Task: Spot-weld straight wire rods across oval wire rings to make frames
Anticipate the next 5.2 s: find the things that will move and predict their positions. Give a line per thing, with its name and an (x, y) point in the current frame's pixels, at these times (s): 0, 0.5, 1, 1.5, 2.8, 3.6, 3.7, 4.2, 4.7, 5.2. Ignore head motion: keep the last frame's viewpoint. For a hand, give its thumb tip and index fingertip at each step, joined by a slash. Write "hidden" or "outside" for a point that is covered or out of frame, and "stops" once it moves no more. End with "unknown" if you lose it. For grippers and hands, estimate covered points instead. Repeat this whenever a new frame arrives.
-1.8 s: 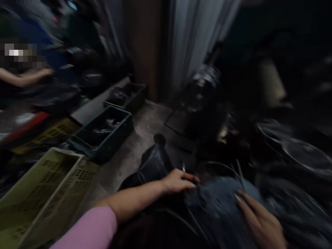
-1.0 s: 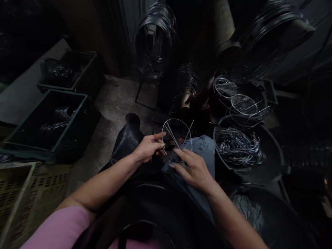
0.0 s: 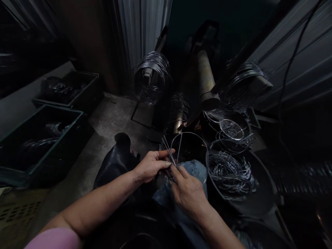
oval wire ring: (189, 156) (194, 152) (193, 152) (192, 152) (169, 157) (173, 148) (173, 147) (172, 148) (172, 147) (172, 166)
bunch of straight wire rods: (169, 150) (173, 143) (174, 144) (173, 144) (168, 152) (174, 142) (174, 141) (177, 144) (137, 141) (144, 147)
left hand: (173, 164)/(176, 151) (177, 157)/(180, 144) (177, 157)/(180, 144) (175, 156)/(179, 144) (151, 160)/(156, 148) (155, 150)/(160, 139) (155, 150)/(160, 139) (156, 150)/(159, 141) (145, 148)/(153, 154) (157, 157)/(159, 152)
right hand: (175, 180)/(170, 164) (180, 172)/(174, 157) (178, 172)/(173, 156) (177, 172)/(173, 158) (176, 180)/(171, 166) (182, 169)/(177, 156) (183, 169)/(177, 156) (185, 175)/(177, 158) (149, 151)/(151, 152) (186, 157)/(185, 163)

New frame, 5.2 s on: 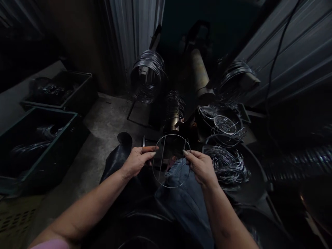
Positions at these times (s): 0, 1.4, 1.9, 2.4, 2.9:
oval wire ring: (172, 160) (175, 152) (188, 150) (188, 147) hidden
bunch of straight wire rods: (144, 144) (150, 129) (166, 124) (153, 137) (139, 151)
left hand: (157, 153)/(158, 149) (168, 138)/(166, 135) (182, 135)/(180, 132) (182, 133)/(180, 125) (138, 147)/(147, 143)
right hand: (184, 151)/(184, 158) (185, 141)/(187, 144) (199, 140)/(200, 142) (201, 138)/(201, 140) (166, 158)/(166, 154)

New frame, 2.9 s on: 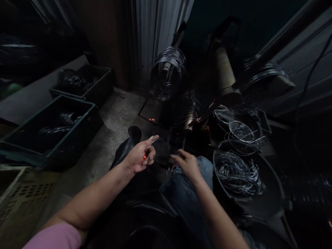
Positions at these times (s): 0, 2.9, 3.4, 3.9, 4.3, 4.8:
oval wire ring: hidden hidden hidden (176, 146) (175, 160) (178, 174)
bunch of straight wire rods: (152, 143) hidden hidden hidden (194, 16) (206, 173)

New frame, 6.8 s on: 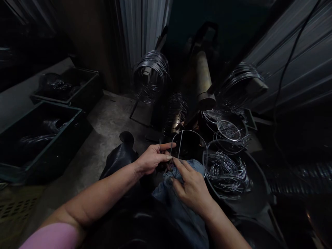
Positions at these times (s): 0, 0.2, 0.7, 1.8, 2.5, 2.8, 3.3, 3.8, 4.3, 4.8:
oval wire ring: (189, 155) (190, 151) (192, 150) (181, 161) (172, 161) (171, 162) (169, 161) (169, 164) (170, 155) (171, 147)
bunch of straight wire rods: hidden hidden hidden hidden (270, 246) (230, 191) (192, 159) (167, 160) (165, 153) (168, 145)
left hand: (173, 158)/(177, 145) (174, 153)/(177, 140) (174, 152)/(177, 139) (171, 167)/(170, 154) (161, 167)/(162, 154) (158, 168)/(159, 154) (154, 165)/(157, 153) (151, 168)/(156, 153) (151, 158)/(156, 146) (152, 150)/(157, 139)
right hand: (176, 178)/(172, 158) (178, 171)/(173, 153) (176, 168)/(172, 152) (235, 226)/(236, 226) (275, 241)/(281, 245) (225, 193)/(227, 185) (186, 196)/(187, 177) (176, 188)/(171, 175) (176, 180)/(172, 169) (177, 170)/(173, 159)

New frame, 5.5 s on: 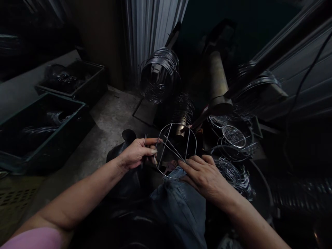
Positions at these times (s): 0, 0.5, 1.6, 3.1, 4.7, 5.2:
oval wire ring: (176, 150) (176, 150) (177, 166) (181, 159) hidden hidden
bunch of straight wire rods: (173, 147) (174, 150) (151, 150) (157, 135) (144, 175) (151, 173)
left hand: (157, 153)/(163, 141) (158, 152)/(162, 142) (163, 161)/(165, 155) (173, 147)/(172, 140) (153, 163)/(162, 155) (151, 168)/(163, 156)
right hand: (182, 175)/(178, 163) (184, 182)/(179, 167) (189, 164)/(189, 164) (198, 155)/(197, 154) unknown

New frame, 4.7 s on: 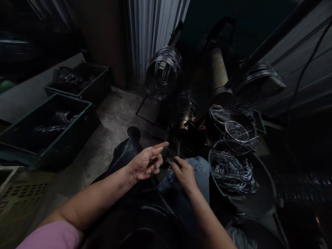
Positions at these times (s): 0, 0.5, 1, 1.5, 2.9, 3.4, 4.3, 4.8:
oval wire ring: hidden hidden hidden hidden (181, 189) (185, 191) (180, 168) (188, 159)
bunch of straight wire rods: (153, 160) (159, 159) (165, 159) (176, 157) hidden hidden (181, 175) (173, 153)
left hand: (161, 149)/(168, 145) (160, 153)/(169, 144) (162, 166)/(175, 154) (162, 171)/(175, 157) (167, 182)/(173, 171) (169, 187)/(173, 170) (171, 172)/(171, 158) (175, 164)/(177, 149)

